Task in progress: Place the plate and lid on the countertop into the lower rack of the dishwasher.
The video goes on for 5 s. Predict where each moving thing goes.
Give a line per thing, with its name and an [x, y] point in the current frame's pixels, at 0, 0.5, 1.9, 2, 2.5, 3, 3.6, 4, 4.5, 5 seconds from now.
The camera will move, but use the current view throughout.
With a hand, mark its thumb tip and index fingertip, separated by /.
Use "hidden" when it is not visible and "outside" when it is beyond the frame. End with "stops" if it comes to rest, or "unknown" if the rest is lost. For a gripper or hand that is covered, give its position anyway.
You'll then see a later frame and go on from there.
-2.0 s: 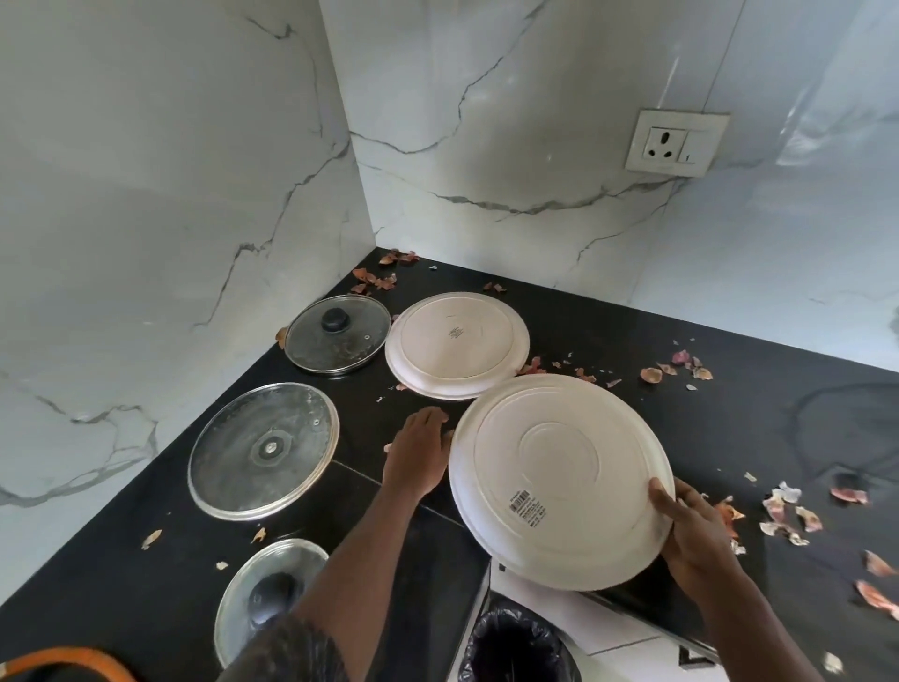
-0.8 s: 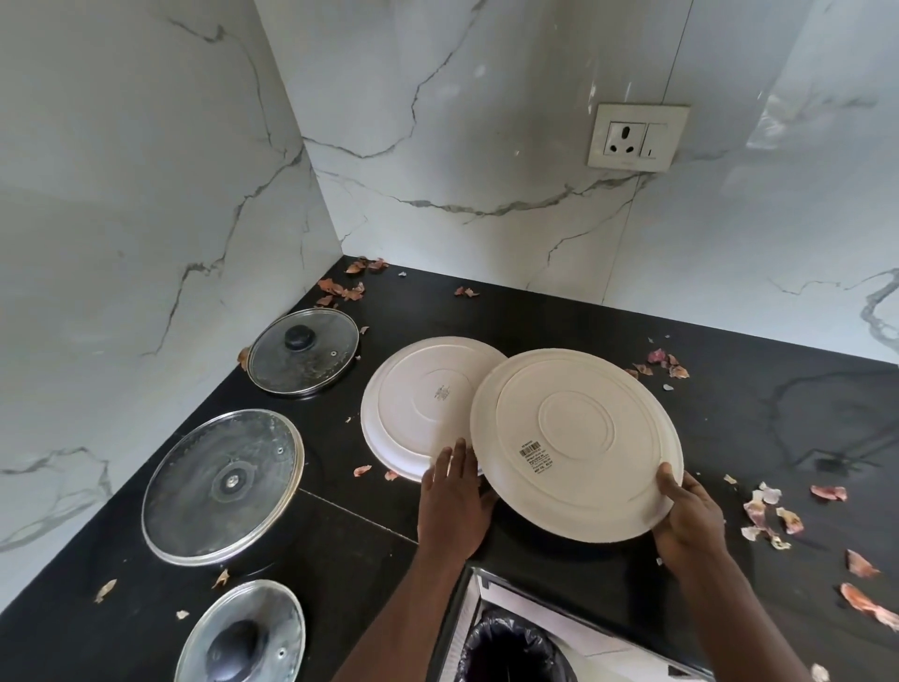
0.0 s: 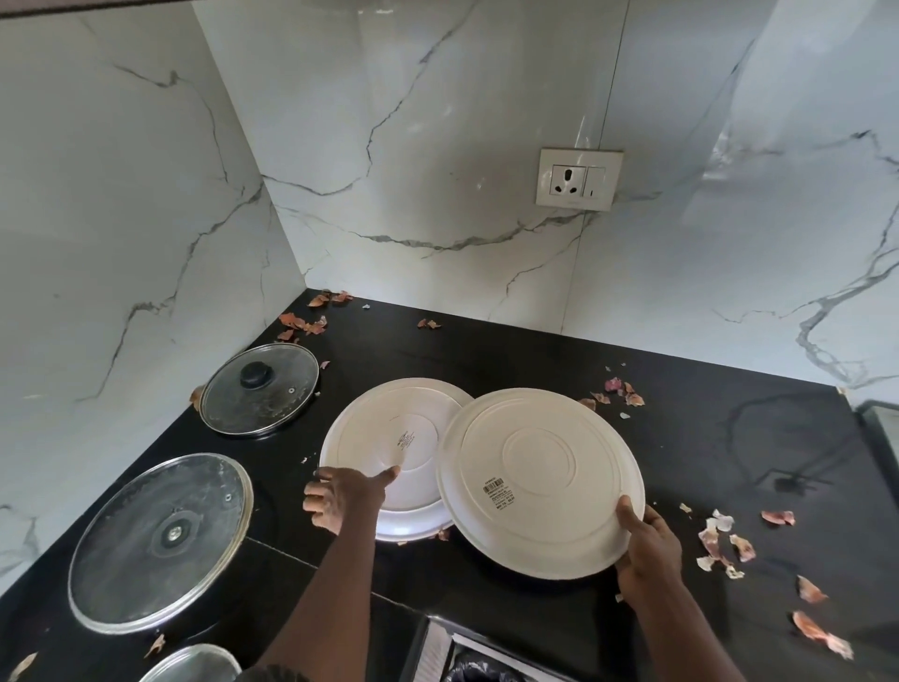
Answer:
white plate with barcode sticker: [541, 482] [540, 482] [516, 481] [510, 472] [501, 461] [546, 496] outside outside outside outside
white plate with small printed mark: [395, 456] [397, 458] [397, 467] [394, 472] [394, 507] [411, 471] [411, 471] [411, 471] hidden hidden
left hand: [400, 470]/[316, 479] [392, 456]/[305, 477] [400, 449]/[321, 451] [399, 457]/[322, 450] [392, 481]/[331, 467] [437, 481]/[433, 477] outside/[540, 676] outside outside outside
right hand: [618, 501]/[624, 501] [616, 495]/[628, 496] [591, 492]/[601, 490] [581, 489]/[587, 490] [568, 490]/[572, 489] [632, 538]/[632, 531] outside outside unknown

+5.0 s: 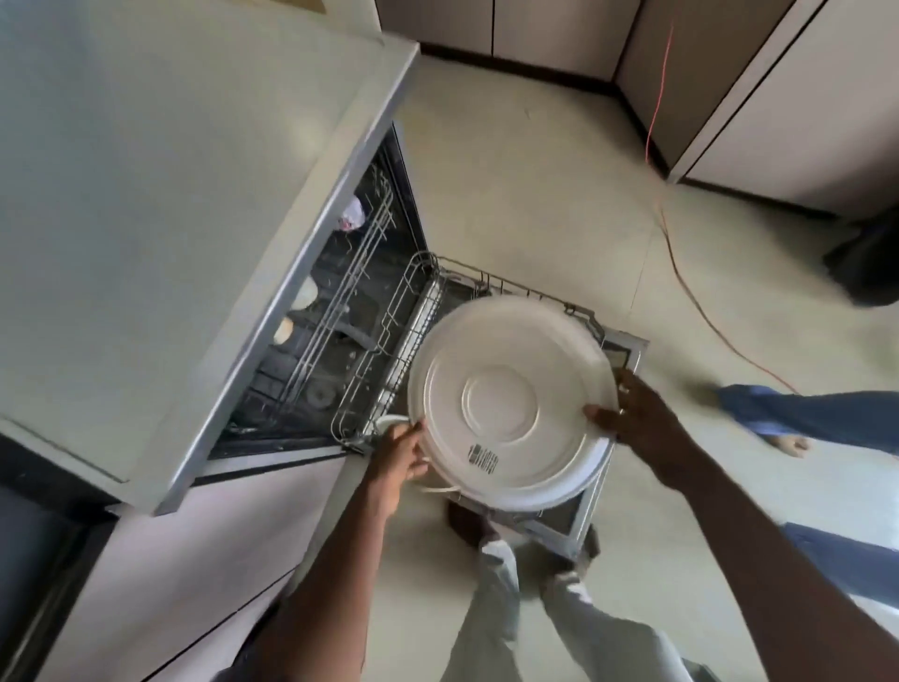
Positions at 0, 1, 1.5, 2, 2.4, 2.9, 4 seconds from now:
white plate with barcode sticker: [511, 402] [474, 319] [461, 311] [486, 303] [497, 306] [492, 299] [498, 298]
left hand: [425, 419]/[429, 424] [456, 320]/[421, 298] [435, 326]/[412, 300] [460, 288]/[439, 268] [469, 285]/[451, 263] [463, 292]/[445, 259] [476, 296]/[456, 265]
right hand: [588, 417]/[592, 381] [507, 337]/[503, 323] [494, 329]/[488, 318] [513, 304]/[510, 287] [521, 304]/[522, 291] [512, 290]/[512, 279] [528, 299]/[539, 274]

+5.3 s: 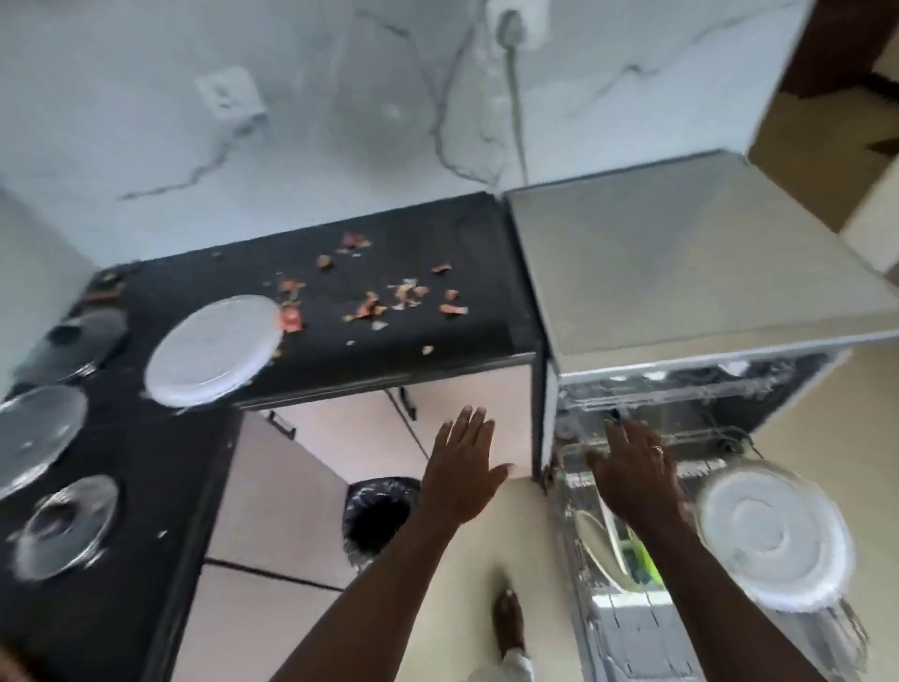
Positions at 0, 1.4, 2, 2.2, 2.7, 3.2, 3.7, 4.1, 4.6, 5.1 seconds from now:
white plate with small printed mark: [214, 349] [175, 331] [197, 330] [198, 330] [184, 308] [274, 319] [412, 389] [623, 496] [874, 555] [859, 539]
left hand: [512, 469]/[491, 435] [182, 376]/[157, 377] [177, 357]/[153, 371] [172, 354]/[151, 371] [154, 333]/[129, 345] [259, 315]/[239, 310] [390, 357]/[373, 340] [564, 448]/[545, 414] [776, 498]/[775, 451] [810, 496]/[805, 453]
right hand: [586, 455]/[605, 430] [237, 313]/[254, 301] [243, 311]/[256, 293] [244, 308]/[257, 294] [229, 281]/[243, 259] [341, 305]/[376, 287] [489, 395]/[539, 379] [696, 524]/[777, 511] outside [891, 604]/outside

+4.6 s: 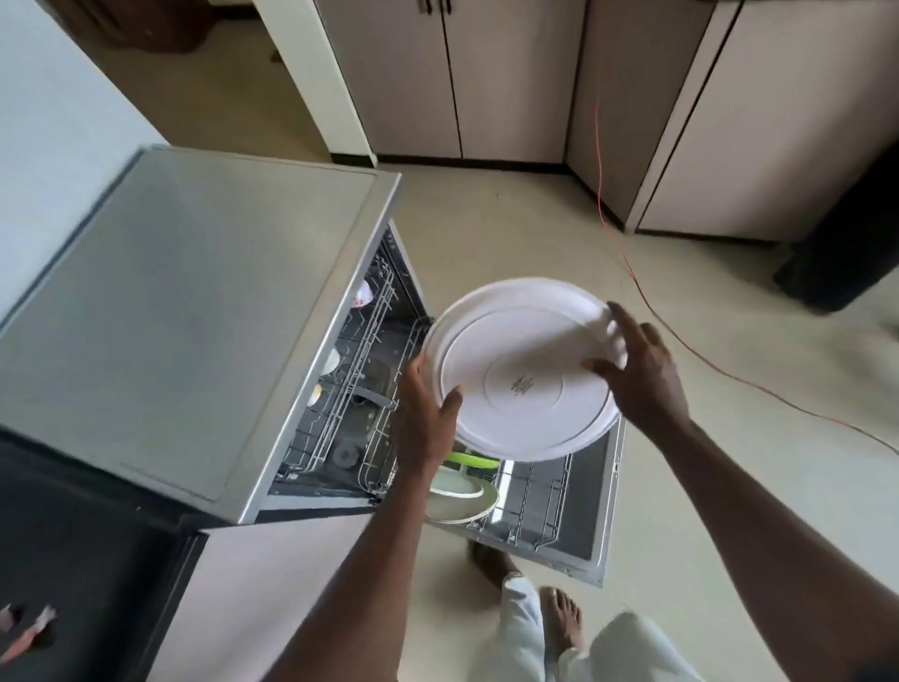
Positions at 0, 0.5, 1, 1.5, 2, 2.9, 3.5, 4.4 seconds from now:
white plate with small printed mark: [524, 370] [515, 329] [501, 340] [489, 351] [489, 354] [492, 362] stops
left hand: [461, 391]/[425, 361] [477, 329]/[447, 306] [471, 339]/[444, 318] [465, 349]/[440, 333] [463, 350]/[438, 340] [465, 421]/[442, 416] [403, 552]/[349, 534] outside
right hand: [585, 368]/[613, 310] [556, 339]/[576, 308] [536, 352]/[551, 327] [523, 362]/[534, 336] [523, 365]/[541, 333] [507, 413]/[518, 405] [438, 488]/[437, 442] outside

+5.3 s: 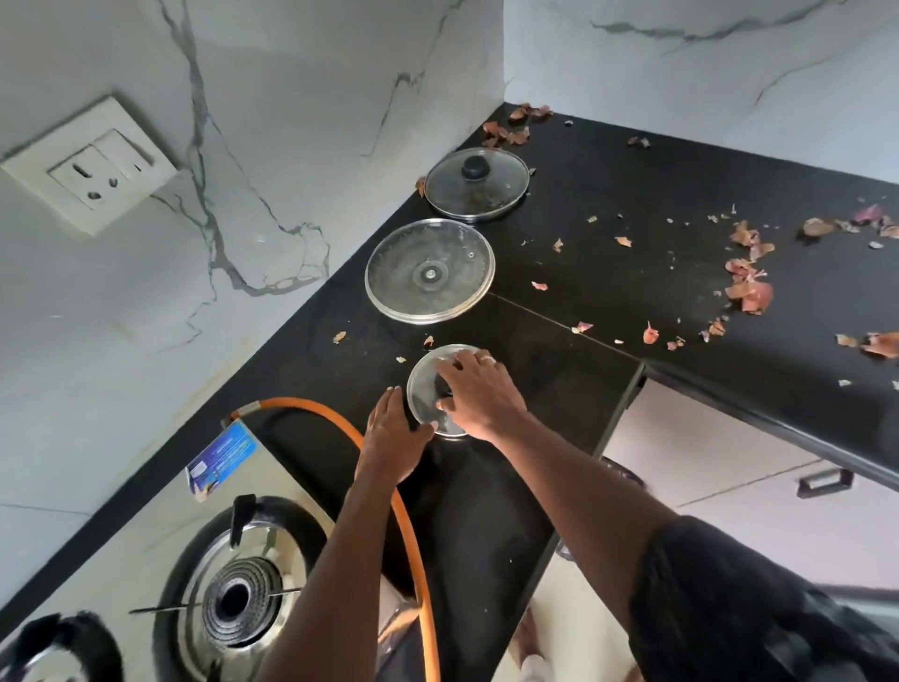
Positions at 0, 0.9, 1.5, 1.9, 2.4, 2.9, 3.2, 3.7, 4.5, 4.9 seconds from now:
small glass lid with black knob: [447, 389] [812, 476] outside outside outside outside outside outside outside outside
left hand: [433, 424]/[400, 391] [713, 436]/[720, 417] outside outside outside outside outside outside outside outside
right hand: [440, 401]/[439, 364] [743, 450]/[764, 429] outside outside outside outside outside outside outside outside

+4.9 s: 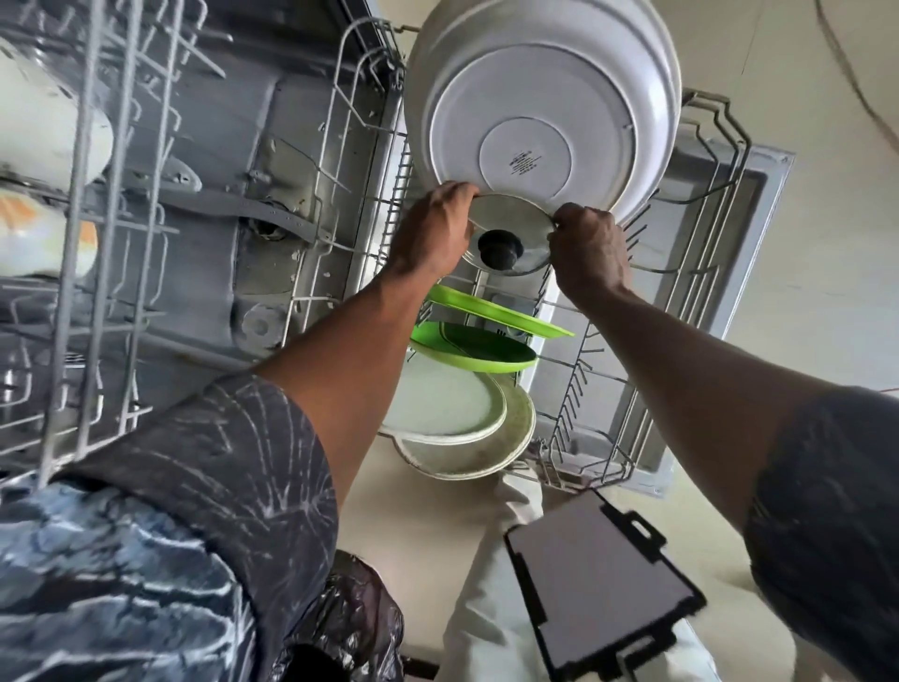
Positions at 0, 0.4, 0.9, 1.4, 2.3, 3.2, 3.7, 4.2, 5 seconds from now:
left hand: [466, 221]/[474, 190] [487, 230]/[460, 212] outside/[326, 524] unknown
right hand: [566, 242]/[562, 240] [549, 262]/[563, 230] outside/[628, 452] unknown

